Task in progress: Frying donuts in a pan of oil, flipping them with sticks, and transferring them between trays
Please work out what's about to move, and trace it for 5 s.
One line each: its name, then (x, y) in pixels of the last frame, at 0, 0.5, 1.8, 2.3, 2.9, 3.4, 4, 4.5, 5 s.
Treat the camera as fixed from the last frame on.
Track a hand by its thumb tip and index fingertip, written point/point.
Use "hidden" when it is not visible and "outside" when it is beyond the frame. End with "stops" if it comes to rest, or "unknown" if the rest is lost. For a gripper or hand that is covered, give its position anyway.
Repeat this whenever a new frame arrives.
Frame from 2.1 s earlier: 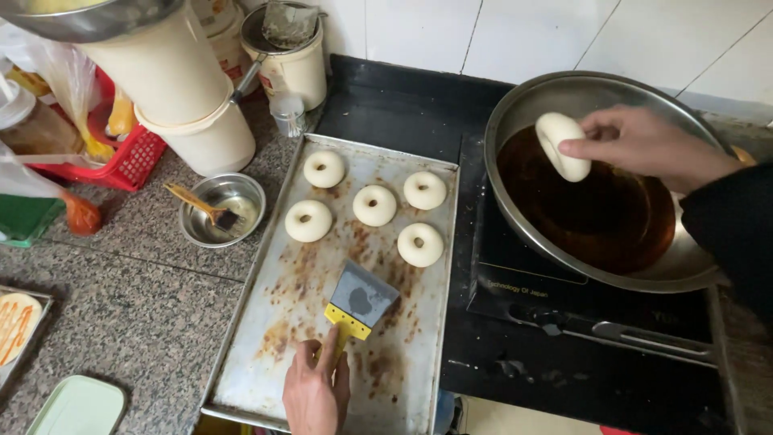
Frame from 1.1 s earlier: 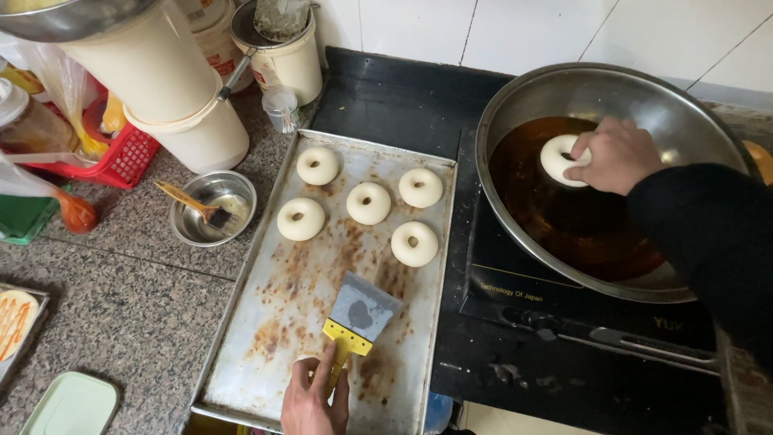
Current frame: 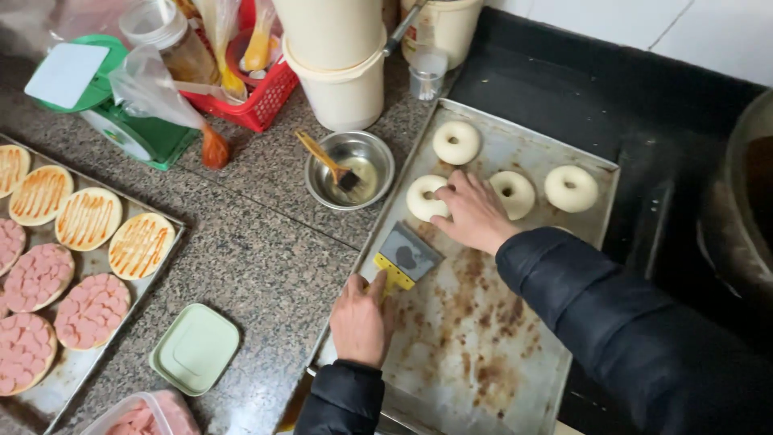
yellow-handled metal scraper: (401, 262) (398, 260) (413, 239) (409, 247) (434, 272) (449, 288) (445, 291) (456, 302) (471, 311)
raw dough donut: (429, 197) (429, 198) (427, 194) (443, 178) (576, 147) outside outside outside outside
left hand: (390, 301)/(383, 272) (382, 293)/(377, 268) (396, 275)/(397, 257) (381, 287)/(386, 258) (417, 318)/(412, 288) (428, 335)/(423, 306) (429, 337)/(419, 308) (439, 347)/(427, 318) (447, 354)/(445, 322)
right hand: (432, 219)/(436, 195) (422, 223)/(434, 199) (424, 216)/(432, 196) (441, 181)/(446, 176) (592, 167)/(590, 140) outside outside outside outside

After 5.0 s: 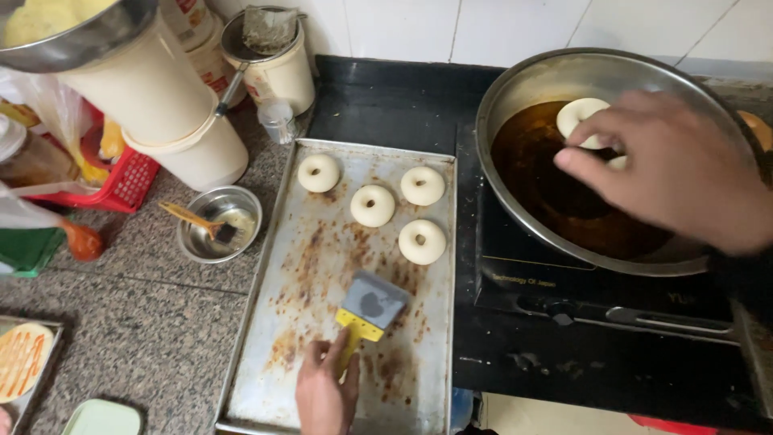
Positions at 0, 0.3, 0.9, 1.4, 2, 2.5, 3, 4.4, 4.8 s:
yellow-handled metal scraper: (367, 312) (386, 308) (383, 291) (391, 285) (404, 277) (408, 272) (368, 283) (388, 301) (379, 303)
raw dough donut: (422, 242) (422, 242) (423, 239) (424, 239) (422, 239) (427, 228) (380, 220) (529, 148) (528, 132)
left hand: (355, 358)/(347, 329) (373, 350)/(370, 319) (368, 325)/(366, 300) (377, 318)/(374, 298) (385, 306)/(388, 290) (392, 305)/(390, 283) (355, 324)/(349, 297) (375, 355)/(363, 322) (367, 353)/(357, 321)
right hand: (561, 159)/(575, 151) (411, 288)/(418, 269) (415, 264)/(429, 243) (418, 265)/(431, 248) (420, 261)/(429, 244) (423, 239)/(437, 226) (387, 233)/(390, 221) (529, 159)/(535, 148) (528, 114)/(534, 109)

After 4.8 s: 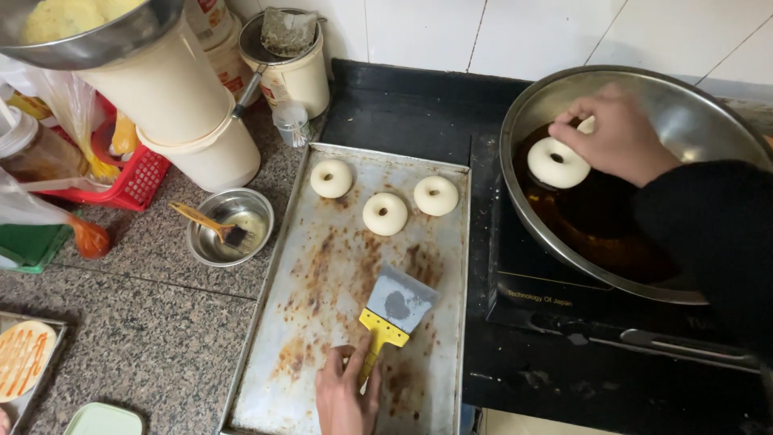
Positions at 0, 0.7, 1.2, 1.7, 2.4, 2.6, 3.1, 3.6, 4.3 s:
yellow-handled metal scraper: (393, 314) (347, 268) (348, 267) (357, 261) (376, 249) (372, 251) (364, 268) (378, 295) (381, 306)
raw dough donut: (384, 213) (384, 211) (390, 211) (390, 211) (391, 208) (397, 200) (370, 195) (553, 171) (557, 205)
left hand: (379, 364)/(369, 332) (337, 303)/(330, 283) (337, 290)/(334, 276) (333, 288)/(340, 268) (366, 282)/(363, 262) (363, 280)/(358, 261) (356, 305)/(346, 282) (363, 336)/(356, 310) (368, 351)/(358, 324)
right hand: (554, 130)/(559, 125) (387, 226)/(399, 215) (384, 235)/(398, 217) (383, 233)/(396, 215) (385, 226)/(395, 209) (392, 209)/(405, 199) (372, 208)/(378, 192) (558, 187)/(562, 178) (562, 217)/(565, 208)

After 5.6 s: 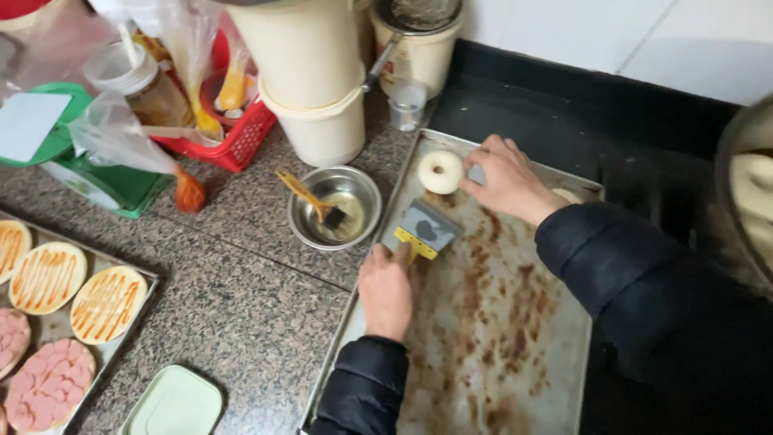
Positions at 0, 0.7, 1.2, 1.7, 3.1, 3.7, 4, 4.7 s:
yellow-handled metal scraper: (423, 234) (415, 231) (423, 218) (430, 213) (465, 280) (471, 302) (482, 308) (487, 315)
raw dough donut: (441, 172) (438, 168) (438, 169) (439, 165) outside outside outside outside
left hand: (413, 268)/(409, 246) (407, 266)/(403, 245) (416, 252)/(411, 232) (422, 243)/(420, 227) (446, 329)/(438, 300) (452, 358)/(444, 328) (465, 362)/(454, 332) (470, 367)/(457, 337)
right hand: (460, 184)/(467, 170) (431, 194)/(440, 168) (436, 194)/(442, 175) (435, 188)/(443, 171) outside outside outside outside

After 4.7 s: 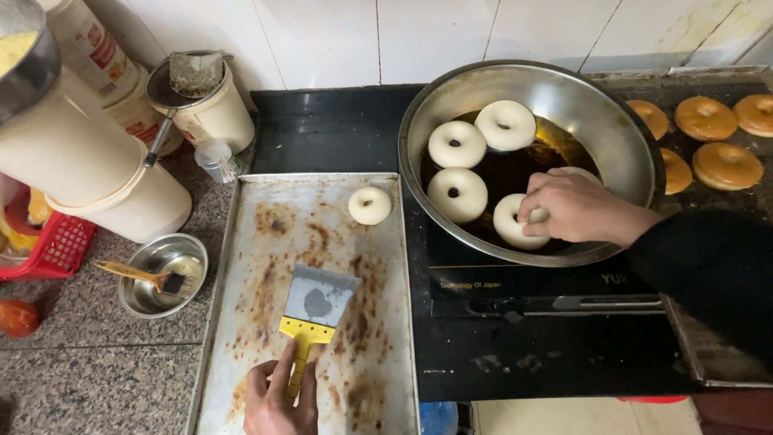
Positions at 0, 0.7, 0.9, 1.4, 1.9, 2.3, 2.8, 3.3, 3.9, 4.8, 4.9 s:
yellow-handled metal scraper: (314, 313) (313, 314) (315, 313) (312, 313) (294, 290) (310, 271) (324, 256) (330, 250) (352, 234) (355, 230) (357, 227)
raw dough donut: (581, 178) (567, 194) (567, 191) (571, 154) stops
left hand: (311, 362)/(289, 342) (309, 362)/(290, 343) (312, 362)/(291, 343) (309, 362)/(289, 341) (286, 335)/(276, 310) (298, 307)/(295, 286) (313, 286)/(312, 266) (319, 281)/(318, 263) (333, 255)/(340, 247) (335, 250)/(345, 240) (336, 246)/(347, 238)
right hand: (524, 235)/(524, 226) (579, 203)/(597, 183) (582, 199)/(594, 175) (557, 155)/(594, 143) (326, 229)/(355, 207) (329, 225)/(345, 219) (364, 225)/(376, 203) (365, 227)/(377, 205) (368, 223)/(377, 206) (369, 216)/(378, 204) (371, 215)/(380, 203)

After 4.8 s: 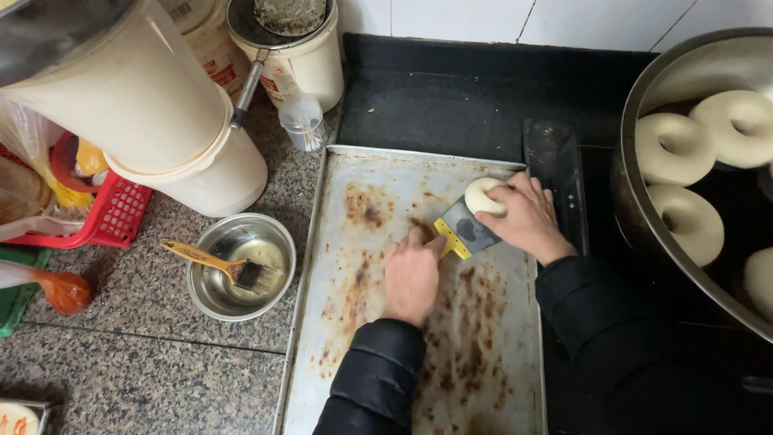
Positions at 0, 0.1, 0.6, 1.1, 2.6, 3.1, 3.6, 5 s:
yellow-handled metal scraper: (463, 232) (466, 230) (478, 221) (446, 223) (442, 368) (450, 386) (468, 414) outside
raw dough donut: (486, 197) (487, 196) (491, 187) (482, 180) (728, 198) (725, 204) (745, 206) (745, 206)
left hand: (435, 254)/(446, 243) (438, 250)/(450, 241) (454, 248)/(463, 231) (429, 265)/(426, 239) (434, 433)/(420, 411) outside/(432, 429) outside outside/(660, 419)
right hand: (478, 216)/(488, 201) (480, 214)/(489, 199) (486, 204)/(499, 186) (483, 182)/(491, 171) (750, 193)/(728, 188) (739, 212)/(735, 205) outside outside

